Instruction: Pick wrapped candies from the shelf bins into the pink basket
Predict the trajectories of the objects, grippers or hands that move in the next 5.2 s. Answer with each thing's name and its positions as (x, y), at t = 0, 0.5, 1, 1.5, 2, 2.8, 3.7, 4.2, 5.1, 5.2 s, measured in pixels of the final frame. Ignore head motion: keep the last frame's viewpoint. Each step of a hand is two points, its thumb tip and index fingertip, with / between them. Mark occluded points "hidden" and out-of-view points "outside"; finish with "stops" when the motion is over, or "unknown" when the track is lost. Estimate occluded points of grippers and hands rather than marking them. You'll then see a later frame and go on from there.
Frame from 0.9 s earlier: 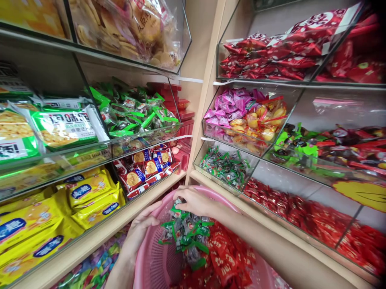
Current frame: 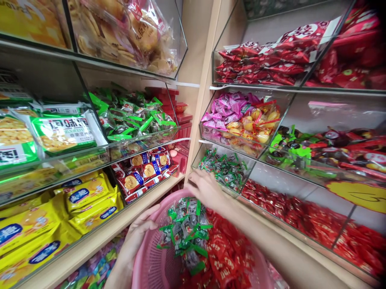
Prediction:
green-ended wrapped candy: hidden hidden hidden (219, 169) (191, 200) (192, 195) hidden hidden hidden hidden
right hand: (188, 184)/(190, 181) (228, 177)/(221, 176) (229, 178)/(220, 175) (227, 176)/(218, 167) (194, 208)/(182, 193) (201, 197)/(190, 191) (212, 173)/(210, 173) (232, 171)/(232, 175) (184, 204)/(186, 206) (182, 206)/(184, 207)

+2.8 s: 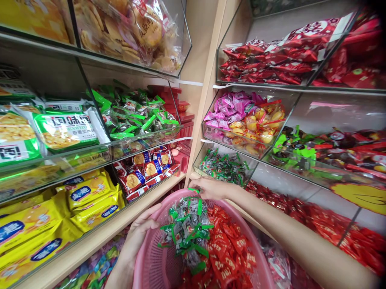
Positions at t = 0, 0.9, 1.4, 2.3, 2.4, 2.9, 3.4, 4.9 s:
right hand: (202, 196)/(191, 191) (213, 173)/(212, 173) (234, 171)/(233, 175) (185, 203)/(188, 205) (183, 206)/(186, 207) (180, 207)/(182, 209) (191, 191)/(188, 188) (235, 171)/(232, 174)

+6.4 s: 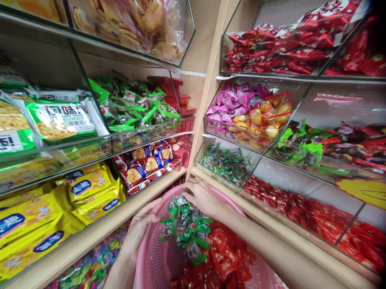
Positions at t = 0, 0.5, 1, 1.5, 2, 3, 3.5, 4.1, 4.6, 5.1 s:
green-ended wrapped candy: hidden hidden hidden hidden hidden (225, 162) (205, 230) (196, 229) hidden hidden
right hand: (184, 193)/(183, 192) (230, 160)/(224, 156) (218, 164)/(219, 163) (219, 166)/(220, 168) (223, 174)/(218, 173) (226, 159)/(224, 161) (211, 226)/(209, 235) (200, 230)/(195, 230) (221, 178)/(217, 176) (225, 168)/(223, 169)

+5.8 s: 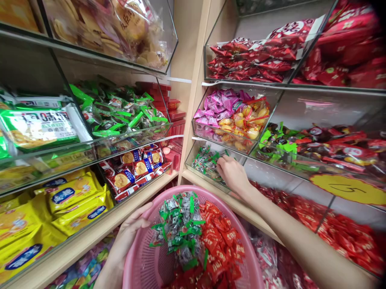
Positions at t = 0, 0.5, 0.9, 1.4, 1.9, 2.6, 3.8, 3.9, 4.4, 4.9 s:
green-ended wrapped candy: (217, 163) (197, 228) (190, 233) hidden hidden hidden hidden hidden hidden hidden
right hand: (219, 165)/(219, 167) (207, 228)/(208, 236) (197, 234)/(201, 243) (208, 200)/(207, 205) (208, 169)/(210, 167) (212, 167)/(210, 170) (199, 224)/(201, 229) (198, 225)/(200, 230) (195, 227)/(195, 233) (192, 230)/(190, 228)

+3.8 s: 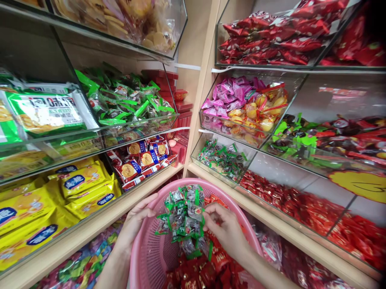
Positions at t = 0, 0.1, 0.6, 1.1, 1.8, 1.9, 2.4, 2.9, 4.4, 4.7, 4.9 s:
right hand: (204, 215)/(206, 220) (202, 216)/(204, 221) (199, 218)/(199, 223) (197, 221)/(194, 219) (190, 221)/(188, 216) (188, 226)/(189, 216) (211, 163)/(211, 161) (211, 167)/(214, 169) (200, 209)/(192, 202) (195, 209)/(191, 205) (191, 206)/(190, 204)

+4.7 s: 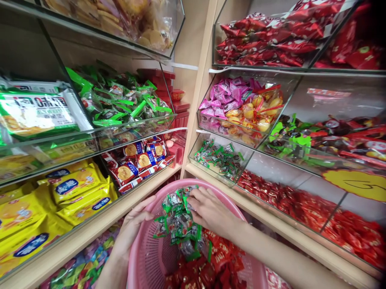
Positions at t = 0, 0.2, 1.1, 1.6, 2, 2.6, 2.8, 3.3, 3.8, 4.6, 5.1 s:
green-ended wrapped candy: hidden hidden hidden hidden hidden (205, 161) (206, 160) (204, 156) (186, 188) (182, 194) hidden
right hand: (194, 210)/(190, 206) (191, 208)/(189, 205) (185, 218)/(184, 203) (211, 161)/(210, 157) (203, 165)/(204, 162) (205, 167)/(206, 165) (206, 166)/(207, 163) (203, 163)/(205, 154) (182, 191)/(185, 188) (177, 200)/(184, 193) (221, 168)/(221, 166)

